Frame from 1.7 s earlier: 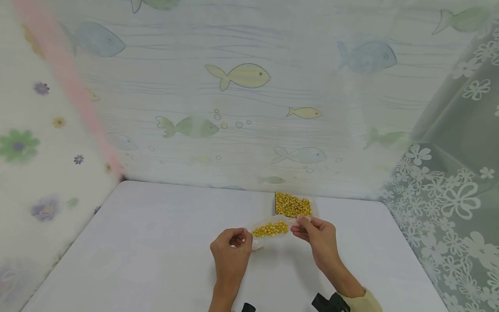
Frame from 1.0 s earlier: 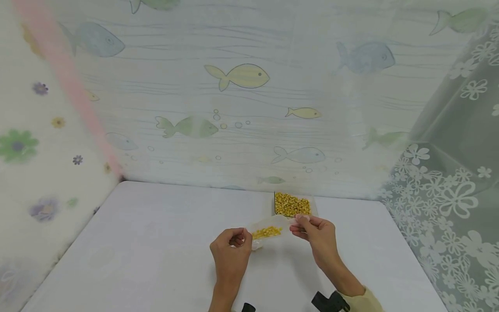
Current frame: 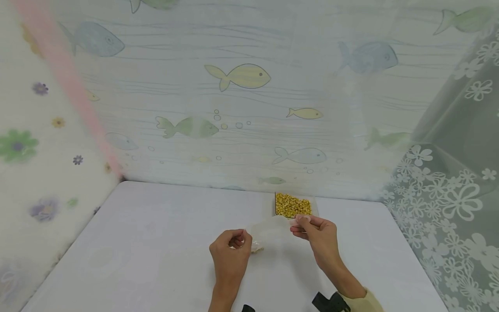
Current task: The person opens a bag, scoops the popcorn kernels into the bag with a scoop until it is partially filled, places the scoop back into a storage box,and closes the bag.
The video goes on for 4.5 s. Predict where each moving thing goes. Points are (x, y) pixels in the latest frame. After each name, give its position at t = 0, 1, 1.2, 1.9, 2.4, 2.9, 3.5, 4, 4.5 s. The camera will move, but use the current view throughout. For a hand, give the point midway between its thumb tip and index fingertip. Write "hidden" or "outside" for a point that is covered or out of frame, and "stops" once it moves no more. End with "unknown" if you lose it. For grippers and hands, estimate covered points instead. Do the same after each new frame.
translucent plastic scoop: (273, 228) (273, 229) (276, 228) (303, 217) (315, 208) (307, 206) stops
right hand: (295, 217) (295, 219) (299, 218) (328, 212) (338, 205) (324, 203) (323, 207) stops

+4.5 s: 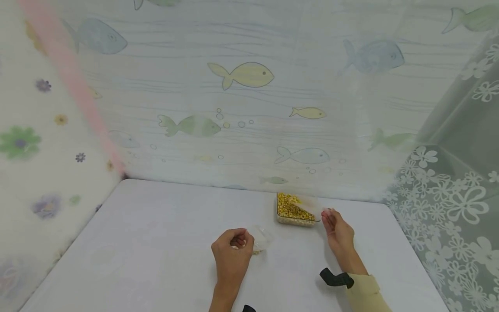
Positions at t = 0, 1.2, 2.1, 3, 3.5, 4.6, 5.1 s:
translucent plastic scoop: (306, 205) (301, 208) (286, 229) (282, 235) (278, 234) (272, 231) (275, 231)
right hand: (328, 209) (322, 213) (307, 225) (303, 229) (300, 225) (292, 222) (298, 221)

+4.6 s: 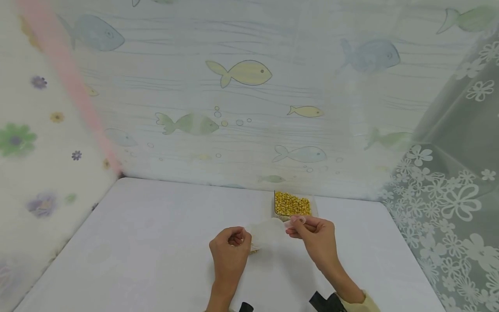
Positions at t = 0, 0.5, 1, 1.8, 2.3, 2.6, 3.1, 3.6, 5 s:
translucent plastic scoop: (270, 229) (272, 228) (290, 220) (311, 204) (309, 204) (307, 206) (304, 207) (304, 206) (302, 203)
right hand: (289, 219) (295, 218) (313, 211) (332, 199) (325, 201) (324, 202) (321, 203) (323, 207) (323, 208)

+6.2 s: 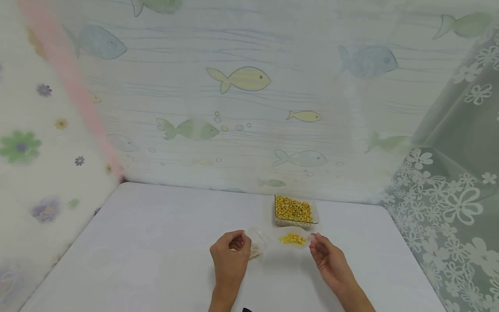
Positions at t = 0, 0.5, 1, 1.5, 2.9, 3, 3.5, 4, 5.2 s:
translucent plastic scoop: (292, 237) (283, 243) (279, 238) (271, 235) (300, 223) (305, 220) (314, 210) (309, 209) (305, 208)
right hand: (313, 233) (304, 238) (300, 232) (294, 228) (326, 221) (330, 218) (334, 206) (323, 204) (324, 210)

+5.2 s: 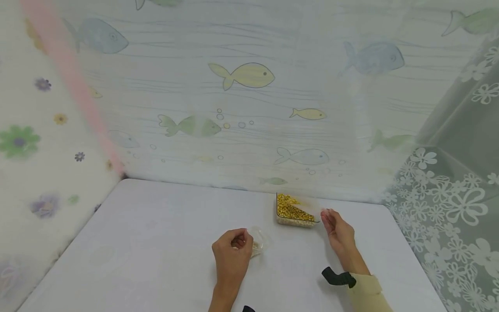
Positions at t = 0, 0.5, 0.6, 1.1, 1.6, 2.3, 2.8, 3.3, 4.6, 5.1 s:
translucent plastic scoop: (306, 206) (306, 204) (306, 205) (295, 213) (286, 230) (278, 232) (276, 227) (270, 229) (316, 217) (322, 211)
right hand: (326, 209) (327, 209) (326, 209) (317, 218) (308, 228) (301, 230) (299, 224) (292, 224) (342, 217) (341, 213)

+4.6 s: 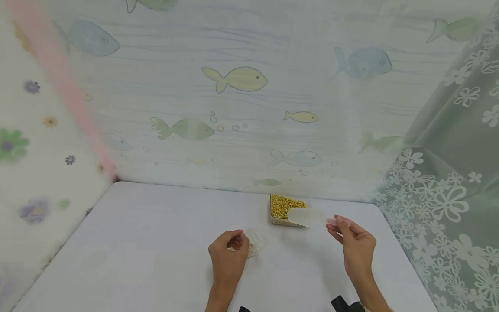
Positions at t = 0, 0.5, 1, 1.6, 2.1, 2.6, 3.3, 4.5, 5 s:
translucent plastic scoop: (309, 218) (314, 211) (311, 209) (304, 210) (302, 210) (301, 210) stops
right hand: (334, 217) (333, 213) (318, 210) (319, 209) (318, 210) (319, 213) stops

